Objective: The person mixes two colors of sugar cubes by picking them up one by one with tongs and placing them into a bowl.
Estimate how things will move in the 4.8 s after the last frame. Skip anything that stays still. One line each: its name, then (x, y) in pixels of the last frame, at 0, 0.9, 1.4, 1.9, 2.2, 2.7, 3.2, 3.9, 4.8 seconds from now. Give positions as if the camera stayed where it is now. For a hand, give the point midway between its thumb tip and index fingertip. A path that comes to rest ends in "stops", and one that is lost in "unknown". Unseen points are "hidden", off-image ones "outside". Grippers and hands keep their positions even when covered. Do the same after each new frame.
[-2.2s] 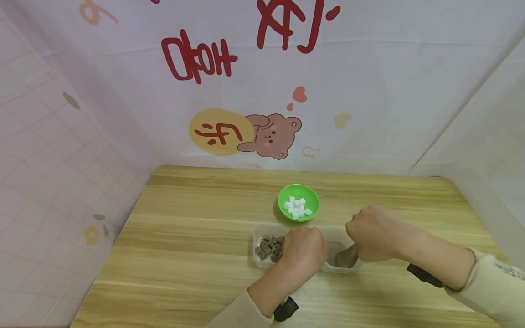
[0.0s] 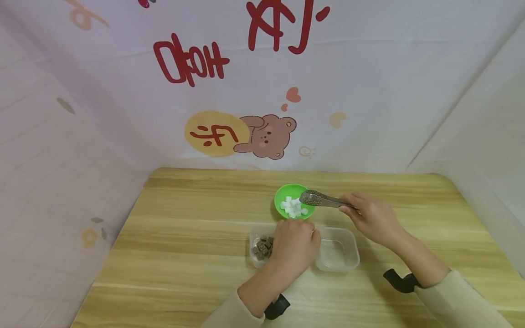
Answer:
metal tongs: (327, 200) (325, 196) (317, 200) (309, 204) (300, 212) (287, 227) (276, 239) (268, 239) (271, 235)
left hand: (312, 240) (251, 220) (249, 237) (249, 242) (251, 239) (250, 240) stops
right hand: (343, 209) (339, 202) (331, 204) (323, 208) (314, 215) (299, 227) (291, 238) (284, 235) (288, 234)

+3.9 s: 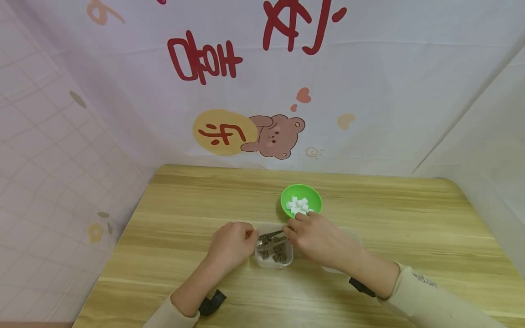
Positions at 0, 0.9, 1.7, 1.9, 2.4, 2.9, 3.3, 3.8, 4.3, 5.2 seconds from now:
metal tongs: (276, 240) (279, 235) (291, 221) (306, 202) (323, 192) (309, 209) (294, 230) (280, 239) (278, 240) (290, 225)
brown sugar cube: hidden hidden (269, 228) (281, 206) (300, 195) stops
right hand: (292, 235) (296, 234) (308, 223) (322, 208) (338, 198) (322, 215) (309, 232) (297, 241) (293, 242) (308, 230)

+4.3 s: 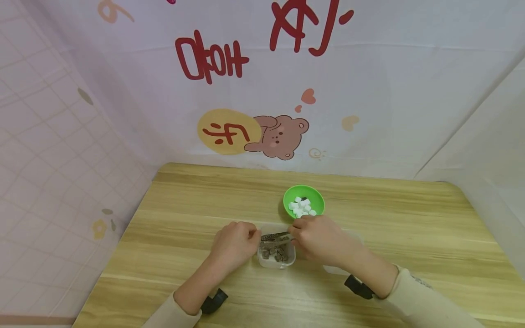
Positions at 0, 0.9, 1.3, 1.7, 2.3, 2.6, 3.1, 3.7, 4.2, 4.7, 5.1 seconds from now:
metal tongs: (281, 240) (293, 225) (316, 199) (327, 198) (312, 211) (295, 218) (282, 234) (269, 246) (284, 232) (304, 205) (326, 196)
brown sugar cube: hidden (271, 231) (292, 198) (299, 209) stops
brown sugar cube: hidden hidden hidden hidden hidden hidden hidden hidden hidden (279, 211) (293, 213)
right hand: (296, 242) (311, 230) (331, 206) (341, 204) (324, 212) (313, 213) (308, 223) (295, 240) (307, 220) (322, 207) (340, 202)

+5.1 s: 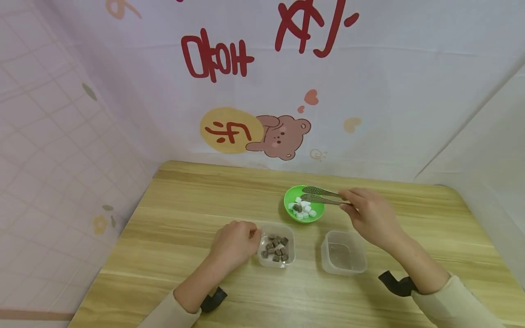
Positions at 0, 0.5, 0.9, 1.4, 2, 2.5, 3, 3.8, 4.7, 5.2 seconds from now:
metal tongs: (327, 196) (328, 200) (315, 211) (293, 232) (278, 244) (273, 244) (270, 250) (302, 214) (314, 207) (296, 227)
brown sugar cube: hidden hidden hidden hidden hidden hidden hidden (280, 218) (291, 208) (297, 203)
right hand: (341, 202) (343, 206) (330, 215) (310, 233) (297, 239) (295, 239) (291, 245) (320, 214) (329, 211) (313, 224)

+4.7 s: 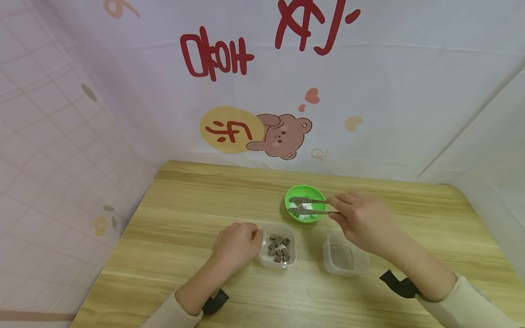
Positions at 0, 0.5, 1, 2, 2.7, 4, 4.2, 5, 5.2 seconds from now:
metal tongs: (315, 207) (296, 227) (287, 234) (283, 236) (312, 203) (318, 201) (314, 207) (293, 234) (289, 235)
brown sugar cube: hidden hidden hidden (272, 246) (289, 207) hidden hidden (301, 209) (301, 209)
right hand: (330, 211) (314, 224) (305, 227) (299, 226) (329, 203) (332, 206) (327, 213) (309, 233) (306, 233)

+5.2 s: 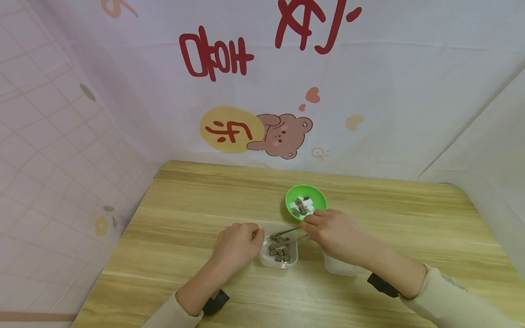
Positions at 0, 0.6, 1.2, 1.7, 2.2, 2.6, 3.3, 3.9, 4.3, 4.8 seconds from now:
metal tongs: (290, 236) (284, 237) (283, 237) (281, 241) (291, 230) (317, 204) (333, 193) (304, 229) (289, 244) (280, 247)
brown sugar cube: hidden hidden hidden (271, 245) (274, 235) (296, 207) (295, 201) stops
right hand: (307, 234) (303, 231) (305, 230) (301, 232) (310, 227) (336, 207) (349, 200) (322, 229) (307, 241) (303, 247)

